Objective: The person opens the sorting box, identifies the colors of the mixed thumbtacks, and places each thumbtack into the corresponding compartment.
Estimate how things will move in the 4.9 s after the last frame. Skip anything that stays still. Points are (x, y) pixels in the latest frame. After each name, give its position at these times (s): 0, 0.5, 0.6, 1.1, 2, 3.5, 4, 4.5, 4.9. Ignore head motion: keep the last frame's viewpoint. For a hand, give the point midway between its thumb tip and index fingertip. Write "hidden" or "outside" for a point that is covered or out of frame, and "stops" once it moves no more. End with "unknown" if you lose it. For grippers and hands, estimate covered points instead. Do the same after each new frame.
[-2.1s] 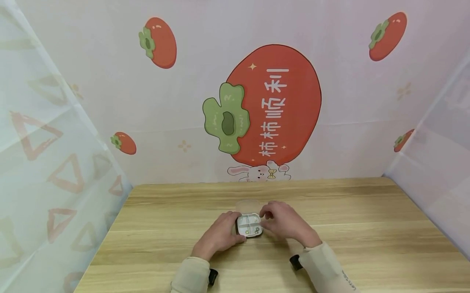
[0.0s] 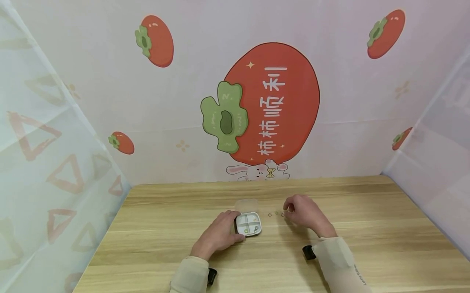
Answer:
red thumbtack: (283, 215) (283, 215) (283, 215) (283, 215) (282, 214) (271, 208) (258, 215) (250, 219) (250, 219)
right hand: (283, 214) (281, 217) (281, 217) (281, 218) (281, 217) (268, 212) (255, 219) (248, 222) (247, 222)

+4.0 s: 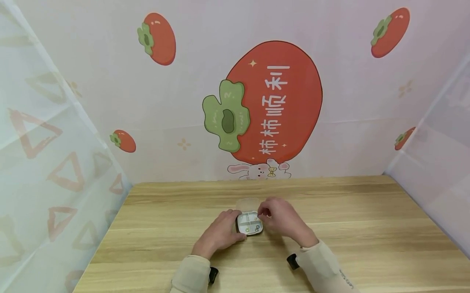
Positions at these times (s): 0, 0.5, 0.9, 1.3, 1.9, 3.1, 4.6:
red thumbtack: (259, 214) (251, 218) (251, 218) (251, 219) (249, 219) (248, 216) (248, 220)
right hand: (257, 219) (249, 221) (248, 221) (248, 221) (246, 222) (246, 220) (281, 204)

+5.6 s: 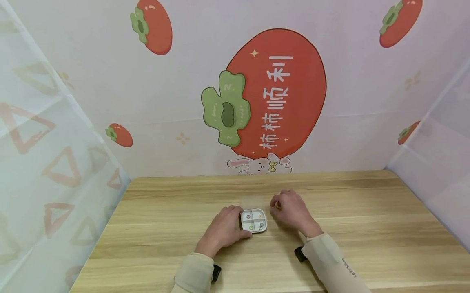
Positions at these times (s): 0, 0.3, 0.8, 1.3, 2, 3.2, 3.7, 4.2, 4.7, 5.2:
red thumbtack: (272, 210) (272, 210) (272, 210) (271, 210) (263, 208) (251, 213) stops
right hand: (269, 210) (270, 211) (270, 213) (269, 214) (260, 212) (248, 215) (248, 214) (248, 216) (255, 214) (271, 205)

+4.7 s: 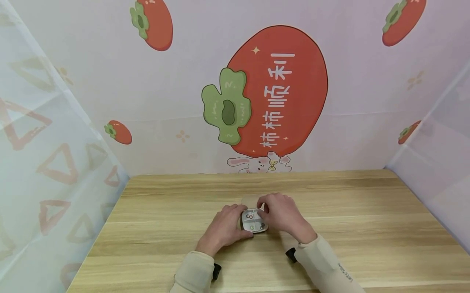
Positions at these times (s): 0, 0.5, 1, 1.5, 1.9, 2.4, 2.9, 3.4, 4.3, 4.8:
green thumbtack: hidden hidden (280, 206) (279, 206) (279, 206) (279, 206) (279, 206) (280, 197) (272, 190) (271, 193)
right hand: (255, 213) (271, 204) (278, 203) (278, 207) (277, 208) (277, 208) (277, 208) (278, 200) (270, 193) (269, 195)

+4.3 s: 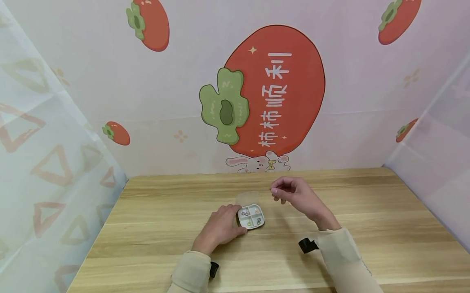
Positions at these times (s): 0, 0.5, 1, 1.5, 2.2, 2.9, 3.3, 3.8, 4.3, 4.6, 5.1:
green thumbtack: (270, 190) (269, 192) (268, 196) (266, 194) (267, 194) (254, 207) (251, 208) (254, 206) (256, 205) (259, 204) (262, 202)
right hand: (268, 193) (267, 194) (267, 195) (266, 193) (264, 198) (250, 210) (248, 210) (250, 209) (255, 206) (258, 205) (262, 204)

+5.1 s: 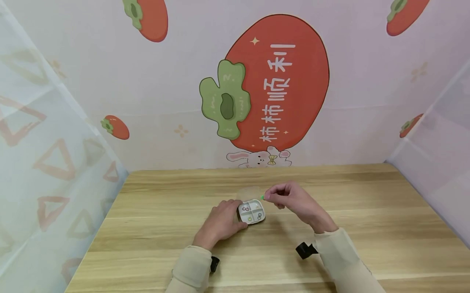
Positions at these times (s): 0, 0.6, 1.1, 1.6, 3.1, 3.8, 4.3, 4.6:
green thumbtack: (263, 198) (253, 211) (248, 214) (248, 219) stops
white thumbtack: (291, 199) (291, 199) (291, 199) hidden (290, 199) (280, 187) (281, 183) (277, 185)
right hand: (262, 200) (250, 214) (244, 217) (266, 203) (288, 199) (278, 187) stops

